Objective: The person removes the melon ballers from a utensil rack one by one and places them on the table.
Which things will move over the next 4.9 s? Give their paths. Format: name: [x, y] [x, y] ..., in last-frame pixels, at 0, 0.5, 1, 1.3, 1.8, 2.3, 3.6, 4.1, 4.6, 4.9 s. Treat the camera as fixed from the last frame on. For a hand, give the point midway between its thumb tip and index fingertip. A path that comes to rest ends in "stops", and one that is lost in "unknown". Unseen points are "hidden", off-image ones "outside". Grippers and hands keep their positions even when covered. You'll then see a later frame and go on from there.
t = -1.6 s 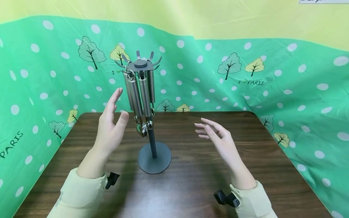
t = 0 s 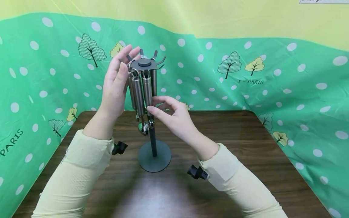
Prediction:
small steel melon baller: [149, 99] [150, 100] [152, 100] [163, 97] [186, 95] [195, 107] [204, 132] [197, 137] [190, 146] [186, 151]
left hand: [133, 52] [133, 55] [134, 57] [134, 58] [136, 58] [137, 59] [141, 58] stops
right hand: [154, 104] [153, 105] [155, 106] [165, 103] [188, 101] [198, 112] [208, 131] [200, 137] [193, 145] [189, 150]

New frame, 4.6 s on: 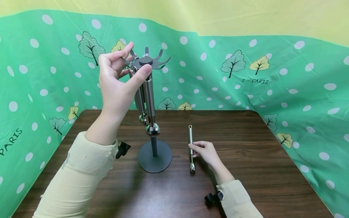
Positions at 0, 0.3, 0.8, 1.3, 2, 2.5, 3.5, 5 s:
small steel melon baller: [191, 147] [188, 152] [186, 156] [184, 157] stops
left hand: [139, 56] [140, 56] [140, 57] [139, 57] [139, 57] [141, 58] [126, 47] [129, 51]
right hand: [195, 146] [191, 151] [189, 155] [188, 155] [188, 154] [193, 146] [178, 119] [152, 111]

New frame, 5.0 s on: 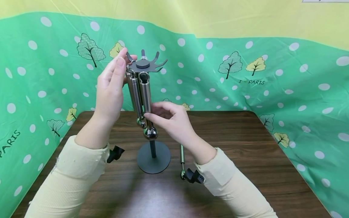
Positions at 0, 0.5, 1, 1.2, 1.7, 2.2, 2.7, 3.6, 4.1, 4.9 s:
large steel melon baller: [147, 105] [150, 105] [154, 108] [163, 107] [181, 113] [192, 122] [197, 131] [195, 150] [194, 155] [193, 159]
left hand: [128, 53] [128, 52] [132, 53] [131, 53] [132, 52] [132, 53] [133, 53] stops
right hand: [151, 112] [153, 112] [158, 114] [165, 115] [185, 119] [195, 125] [202, 131] [200, 147] [198, 152] [196, 155]

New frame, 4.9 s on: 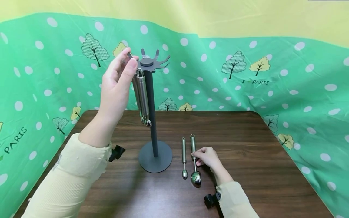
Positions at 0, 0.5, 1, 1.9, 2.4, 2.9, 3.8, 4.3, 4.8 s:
left hand: [137, 53] [137, 54] [136, 54] [135, 55] [136, 56] [139, 58] [131, 55] [131, 57] [131, 58]
right hand: [198, 156] [198, 156] [198, 156] [200, 155] [202, 153] [202, 142] [191, 130] [184, 123] [176, 118]

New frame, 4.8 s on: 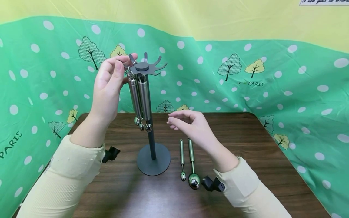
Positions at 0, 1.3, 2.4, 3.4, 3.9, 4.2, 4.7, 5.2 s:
small steel melon baller: [146, 103] [150, 102] [154, 103] [173, 113] [186, 121] [191, 128] [195, 135] [198, 142]
left hand: [129, 61] [132, 64] [135, 66] [125, 56] [128, 56] [132, 59] [132, 61] [131, 58]
right hand: [174, 119] [156, 108] [158, 108] [177, 119] [191, 127] [195, 133] [200, 139] [204, 143]

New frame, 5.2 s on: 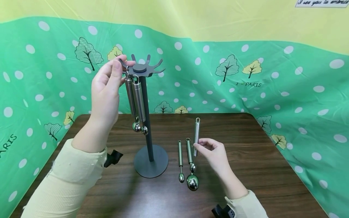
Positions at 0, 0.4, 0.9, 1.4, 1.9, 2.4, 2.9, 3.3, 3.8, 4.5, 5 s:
small steel melon baller: [196, 144] [199, 146] [201, 149] [200, 153] [201, 155] [200, 157] stops
right hand: [202, 144] [205, 146] [207, 148] [205, 150] [206, 153] [205, 155] [205, 156] [205, 156] [205, 156] [205, 156] [207, 152]

